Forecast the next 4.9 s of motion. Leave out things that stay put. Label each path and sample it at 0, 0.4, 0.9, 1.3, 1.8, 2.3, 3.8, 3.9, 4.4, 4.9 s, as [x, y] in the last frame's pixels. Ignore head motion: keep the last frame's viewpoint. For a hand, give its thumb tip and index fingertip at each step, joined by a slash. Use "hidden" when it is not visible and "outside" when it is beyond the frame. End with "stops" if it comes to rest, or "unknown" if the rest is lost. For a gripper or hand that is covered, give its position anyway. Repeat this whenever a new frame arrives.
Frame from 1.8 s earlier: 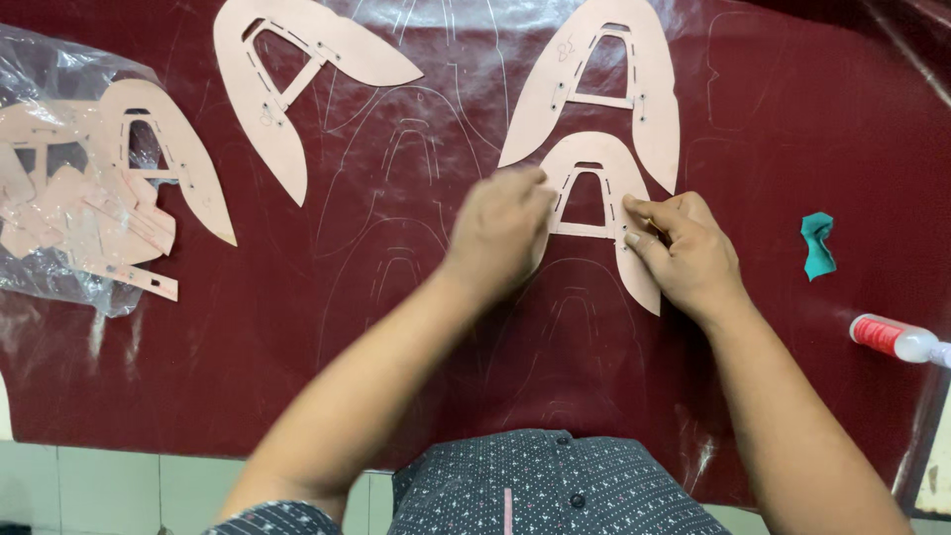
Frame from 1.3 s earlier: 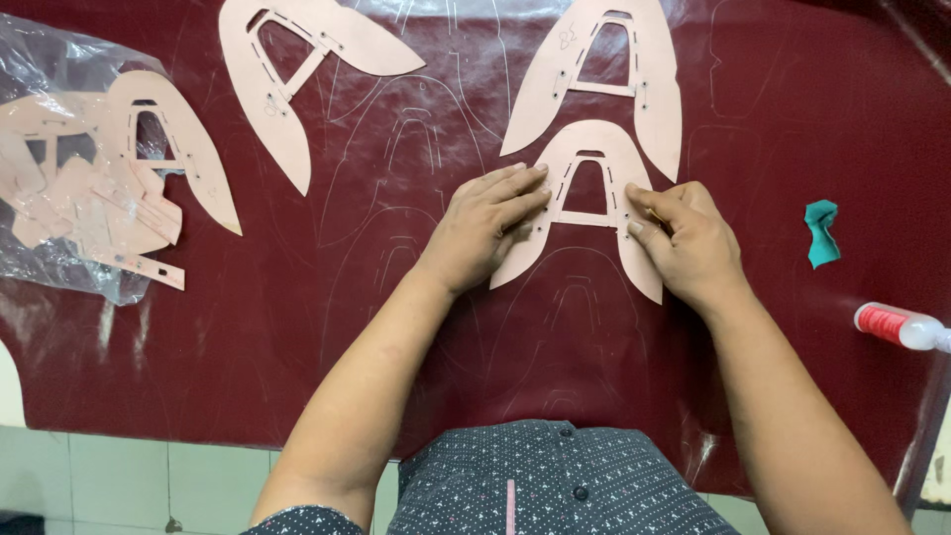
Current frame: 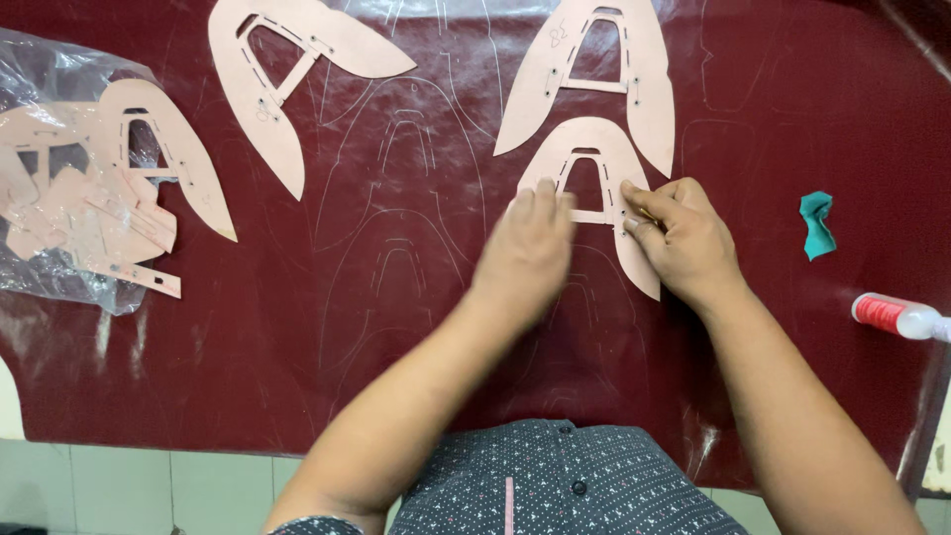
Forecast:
left hand: [562, 236]/[577, 197] [609, 279]/[615, 214] [608, 279]/[616, 215] [607, 280]/[614, 216] [608, 280]/[616, 216] [608, 279]/[612, 216] [501, 256]/[503, 207] [502, 256]/[506, 207] [495, 249]/[508, 211] [499, 262]/[512, 220]
right hand: [628, 224]/[624, 190] [654, 162]/[671, 129] [655, 167]/[675, 128] [654, 168]/[677, 130] [657, 165]/[679, 124] [657, 260]/[675, 226] [653, 280]/[659, 244] stops

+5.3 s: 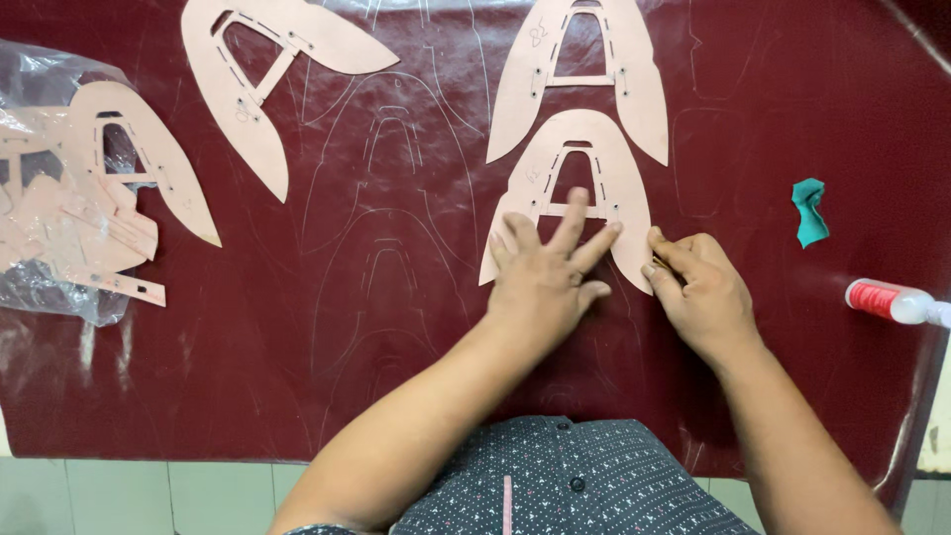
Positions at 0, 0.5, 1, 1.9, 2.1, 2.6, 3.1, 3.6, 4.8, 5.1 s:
left hand: [601, 292]/[612, 224] [602, 292]/[616, 225] [603, 291]/[616, 226] [604, 291]/[617, 226] [602, 291]/[617, 226] [539, 260]/[563, 206] [494, 244]/[500, 202] stops
right hand: [649, 267]/[651, 236] [646, 144]/[658, 106] [648, 144]/[662, 108] [648, 148]/[664, 108] [652, 144]/[668, 103] [643, 268]/[653, 234] stops

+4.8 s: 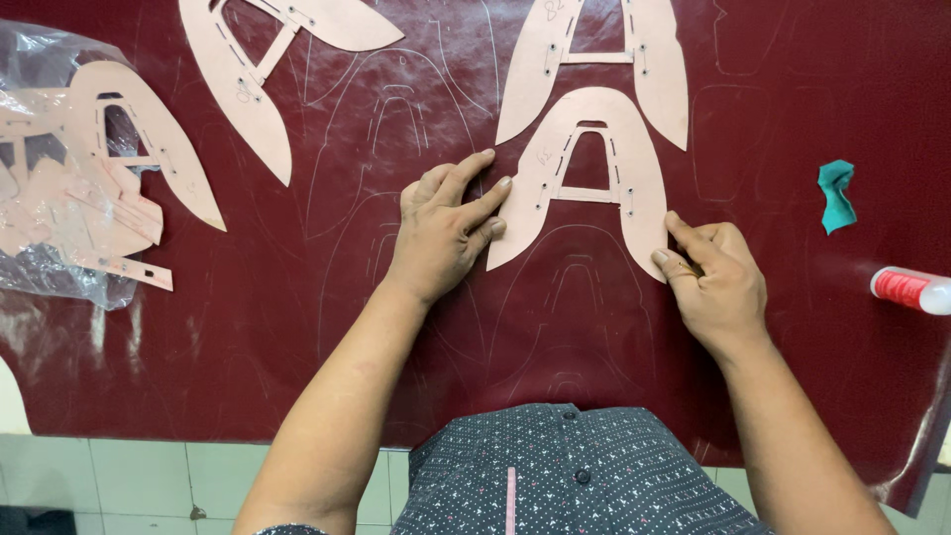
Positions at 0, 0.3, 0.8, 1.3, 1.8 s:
left hand: [505, 230]/[511, 187] [505, 228]/[511, 187] [506, 228]/[512, 186] [484, 215]/[491, 179] [508, 241]/[509, 190]

